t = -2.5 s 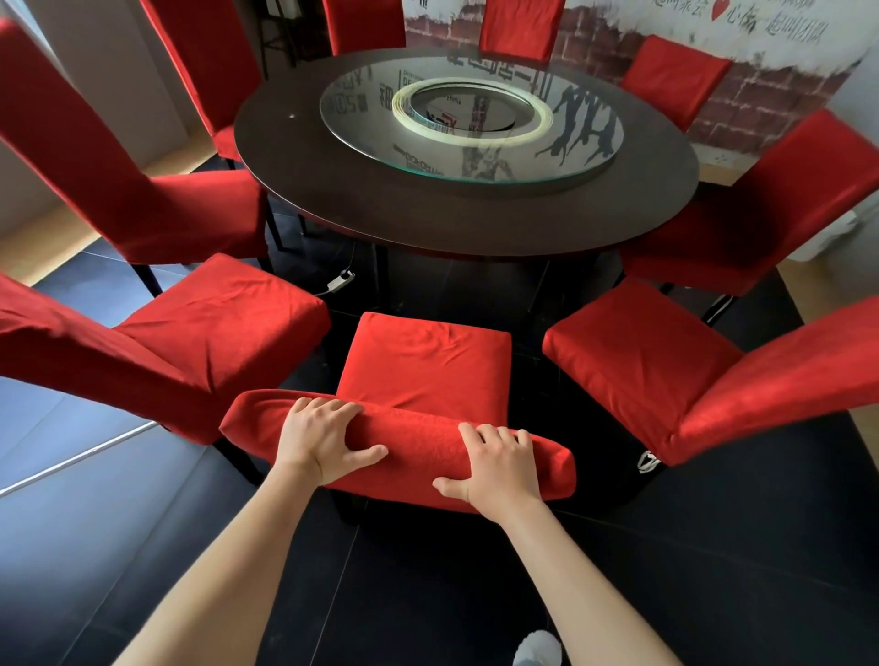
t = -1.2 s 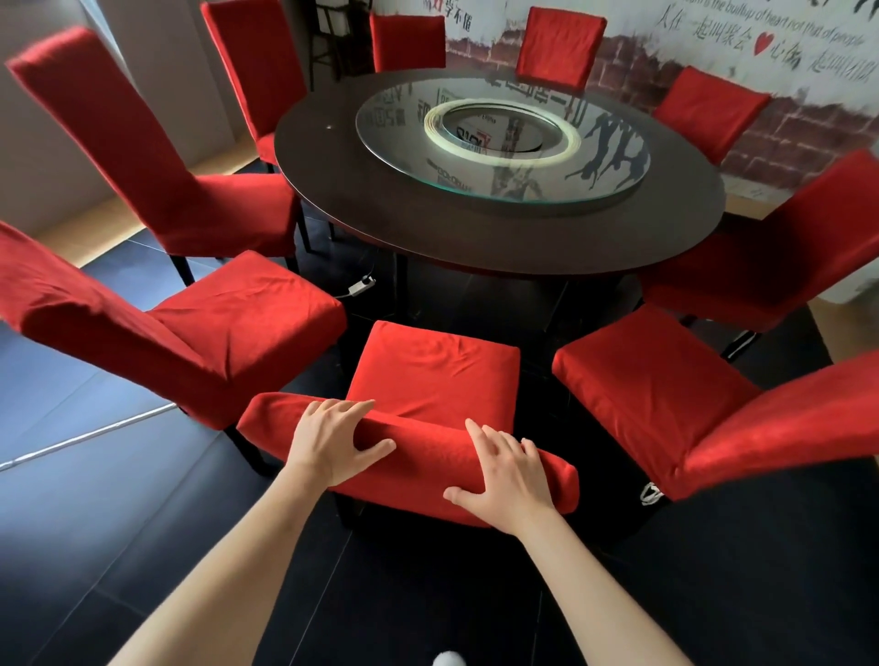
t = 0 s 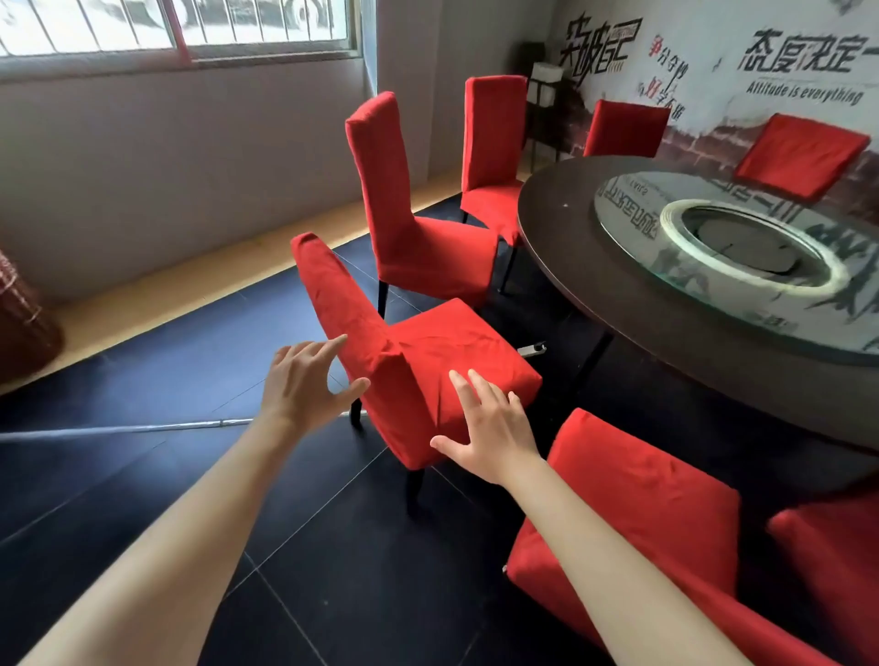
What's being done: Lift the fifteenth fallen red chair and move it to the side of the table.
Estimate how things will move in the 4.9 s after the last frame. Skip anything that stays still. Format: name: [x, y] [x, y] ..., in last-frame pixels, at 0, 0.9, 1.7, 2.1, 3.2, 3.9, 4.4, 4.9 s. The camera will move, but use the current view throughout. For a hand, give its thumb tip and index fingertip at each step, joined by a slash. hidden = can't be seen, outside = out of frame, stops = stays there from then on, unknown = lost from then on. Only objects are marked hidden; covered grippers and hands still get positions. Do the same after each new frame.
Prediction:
red covered dining chair: [405, 364] [405, 364] [405, 364] [419, 365] [419, 372] [424, 366] stops
left hand: [364, 381]/[342, 342] [323, 285]/[321, 267] [327, 278]/[342, 272] [339, 285]/[350, 282] [337, 282]/[350, 278] [349, 261]/[357, 267] stops
right hand: [432, 437]/[455, 367] [342, 340]/[376, 293] [327, 327]/[376, 306] [341, 328]/[393, 314] [341, 324]/[387, 325] [345, 322]/[389, 313] [334, 310]/[380, 305] [336, 310]/[382, 305]

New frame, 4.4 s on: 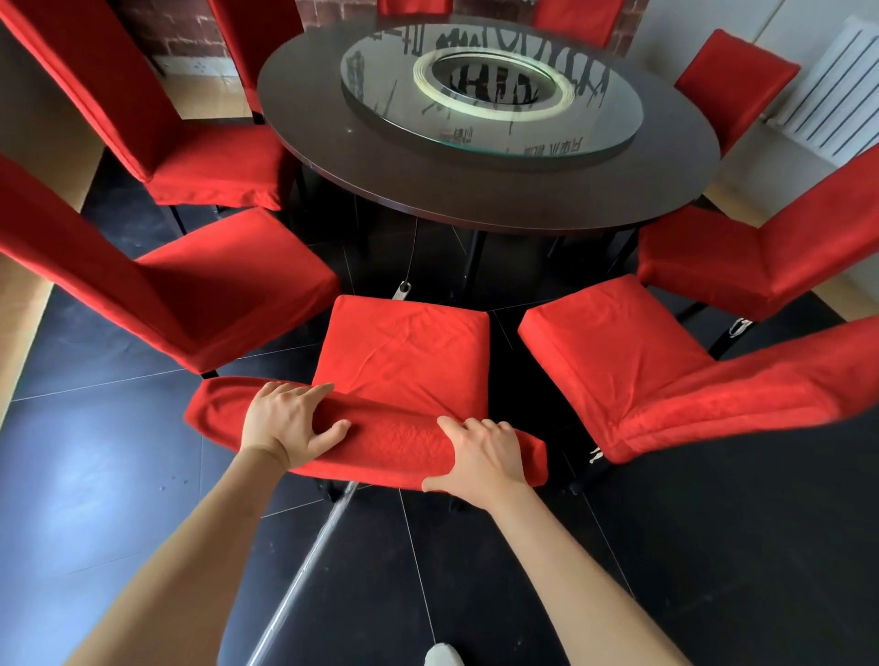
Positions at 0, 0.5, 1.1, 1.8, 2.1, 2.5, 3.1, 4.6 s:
red covered dining chair: [158, 282] [158, 282] [158, 282] [158, 282] [158, 282] [158, 282] [158, 282] [160, 250]
left hand: [352, 408]/[322, 395] [354, 412]/[328, 399] [349, 419]/[333, 397] [75, 365]/[74, 340] outside outside outside outside
right hand: [418, 483]/[443, 415] [418, 480]/[445, 413] [416, 482]/[444, 410] [196, 387]/[242, 332] [22, 321]/[88, 277] outside/[5, 193] outside outside

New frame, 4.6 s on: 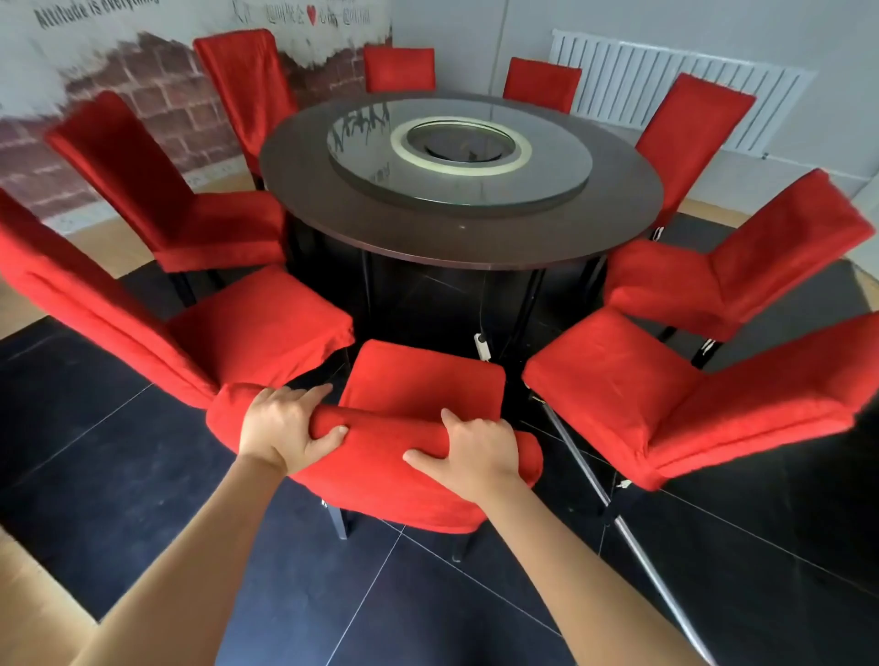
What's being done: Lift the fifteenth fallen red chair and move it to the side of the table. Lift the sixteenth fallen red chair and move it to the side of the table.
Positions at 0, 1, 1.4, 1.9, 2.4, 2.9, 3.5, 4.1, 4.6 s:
red covered dining chair: [398, 433] [389, 443] [390, 435] [390, 425] [389, 421] [390, 418] [380, 421] [378, 410] [378, 410]
left hand: [350, 407]/[319, 394] [317, 438]/[298, 420] [313, 415]/[299, 396] [312, 393]/[297, 378] [313, 388]/[297, 375] [314, 386]/[298, 377] [241, 368]/[221, 341] outside outside
right hand: [405, 450]/[445, 402] [381, 461]/[437, 455] [377, 444]/[429, 446] [371, 420]/[422, 427] [371, 414]/[421, 422] [371, 408]/[420, 422] [343, 388]/[388, 369] [61, 332]/[123, 302] outside/[27, 246]

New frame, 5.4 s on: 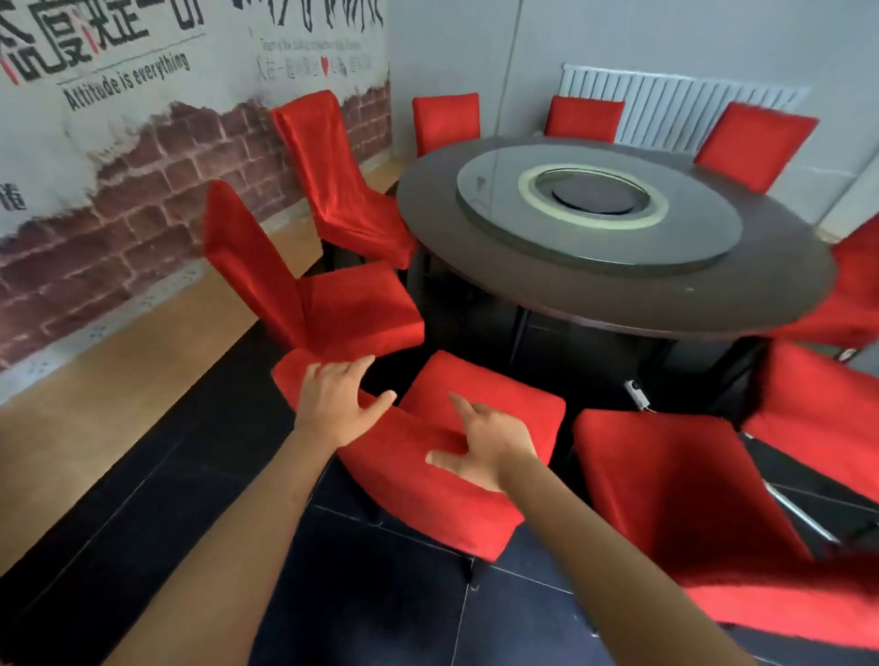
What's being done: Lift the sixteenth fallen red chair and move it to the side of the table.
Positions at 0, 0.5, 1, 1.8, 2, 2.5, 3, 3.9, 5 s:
red covered dining chair: [433, 446] [442, 448] [435, 459] [408, 449] [404, 448] [411, 440] [418, 428] stops
left hand: [390, 390]/[367, 357] [379, 389]/[367, 362] [366, 425]/[348, 415] [296, 382]/[297, 375] [286, 376]/[289, 368] [288, 355]/[295, 353] [300, 338]/[308, 338] [305, 331]/[312, 333] [311, 330]/[309, 335]
right hand: [426, 451]/[452, 386] [424, 459]/[474, 439] [431, 481]/[482, 472] [332, 445]/[380, 453] [315, 440]/[364, 449] [318, 418]/[367, 426] [322, 398]/[374, 410] [325, 390]/[373, 401] [333, 389]/[376, 398]

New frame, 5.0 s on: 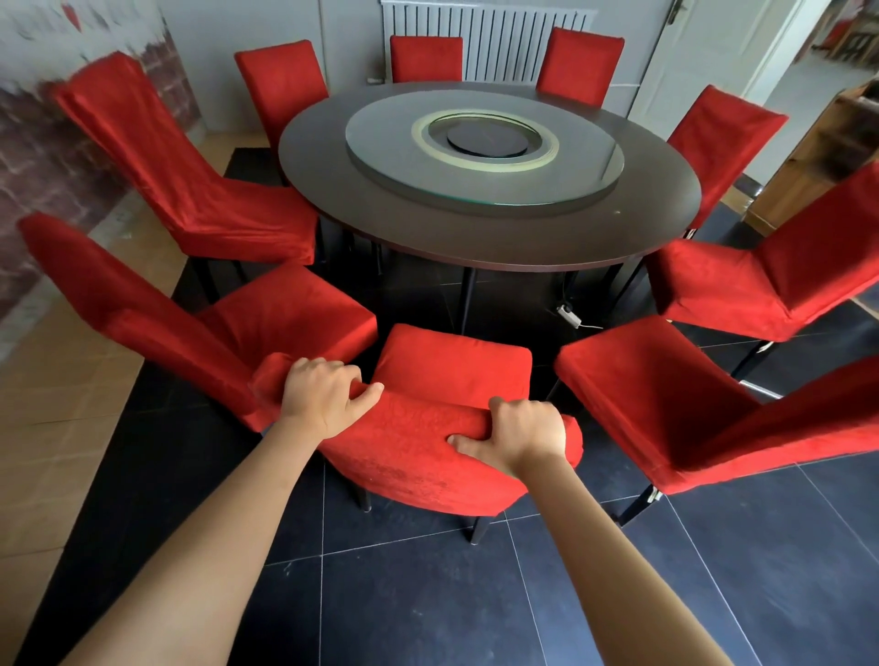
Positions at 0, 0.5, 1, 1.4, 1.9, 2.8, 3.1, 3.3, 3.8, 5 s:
red covered dining chair: [433, 423] [435, 420] [467, 443] stops
red covered dining chair: [220, 330] [220, 330] [220, 330] [220, 330] [220, 330] [225, 325] [231, 327] [227, 330] [218, 333] [228, 309]
left hand: [377, 382]/[351, 386] [369, 378]/[350, 358] [109, 331]/[108, 298] outside outside [80, 245]/[101, 235] [86, 249]/[107, 243] [78, 253]/[99, 247] [30, 256]/[66, 255] [65, 210]/[99, 216]
right hand: [448, 440]/[501, 429] [432, 431]/[485, 409] [215, 371]/[272, 326] [65, 365]/[128, 300] [45, 303]/[105, 252] [67, 278]/[133, 262] [62, 278]/[135, 288] [55, 282]/[125, 294] [49, 292]/[117, 301] [56, 240]/[112, 261]

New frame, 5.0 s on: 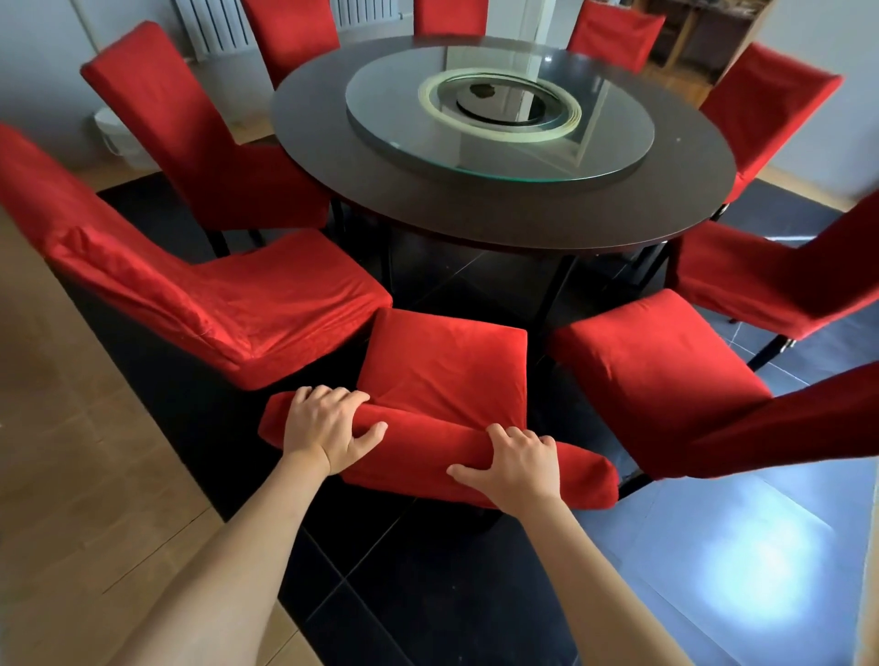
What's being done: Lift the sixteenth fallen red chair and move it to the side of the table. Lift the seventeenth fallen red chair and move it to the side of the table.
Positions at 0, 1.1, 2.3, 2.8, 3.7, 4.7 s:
red covered dining chair: [437, 416] [439, 408] [439, 395] stops
left hand: [382, 419]/[362, 399] [376, 400]/[357, 385] [289, 429]/[252, 381] outside outside [38, 152]/[68, 140]
right hand: [447, 464]/[490, 441] [438, 437]/[484, 430] [438, 434]/[476, 393] [181, 370]/[220, 298] outside/[22, 175] [18, 197]/[99, 182]

